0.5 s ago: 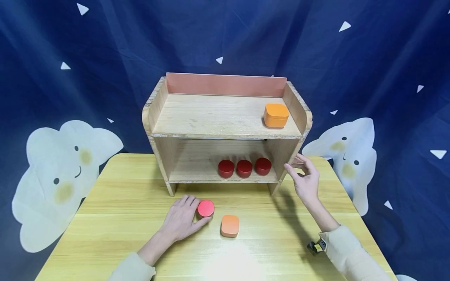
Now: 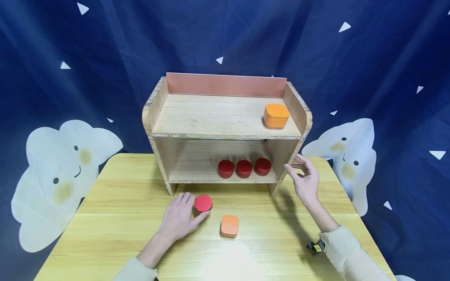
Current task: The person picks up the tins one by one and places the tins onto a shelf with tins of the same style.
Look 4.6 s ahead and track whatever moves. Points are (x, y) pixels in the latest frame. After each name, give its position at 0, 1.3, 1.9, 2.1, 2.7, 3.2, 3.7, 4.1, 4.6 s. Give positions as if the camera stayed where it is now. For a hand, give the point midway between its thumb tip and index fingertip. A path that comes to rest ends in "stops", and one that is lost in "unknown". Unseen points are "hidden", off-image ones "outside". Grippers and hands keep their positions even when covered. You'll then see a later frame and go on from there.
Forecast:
round red tin: (203, 204) (201, 185) (204, 180) (206, 178) (208, 174) (208, 172) (207, 169) stops
left hand: (201, 208) (197, 191) (201, 185) (203, 183) (205, 179) (205, 176) (204, 174) (203, 172) (199, 178)

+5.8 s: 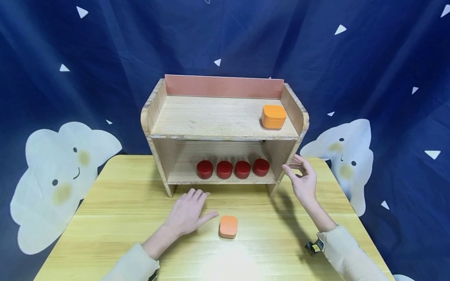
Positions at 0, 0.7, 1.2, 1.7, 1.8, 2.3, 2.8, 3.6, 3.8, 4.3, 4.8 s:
square orange tin: (228, 227) (228, 227) (228, 227) (228, 227) (228, 227) (228, 226) (229, 225) (229, 217) (229, 214) (232, 210) (235, 200)
left hand: (211, 206) (225, 224) (227, 227) (226, 229) (226, 229) (225, 229) (227, 227) (227, 220) (226, 217) (228, 213) (232, 203)

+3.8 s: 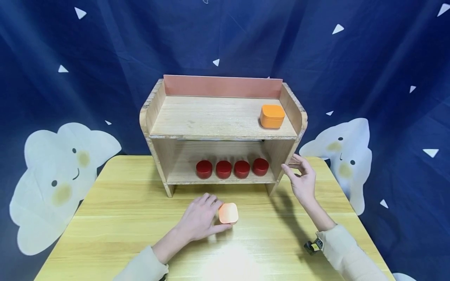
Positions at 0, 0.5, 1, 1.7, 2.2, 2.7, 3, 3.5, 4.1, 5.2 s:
square orange tin: (229, 214) (231, 209) (235, 200) (238, 181) (244, 167) (248, 151) (248, 139) (249, 126) (250, 122) (249, 119)
left hand: (226, 217) (228, 213) (231, 203) (235, 183) (240, 169) (244, 152) (244, 141) (245, 128) (245, 124) (243, 119)

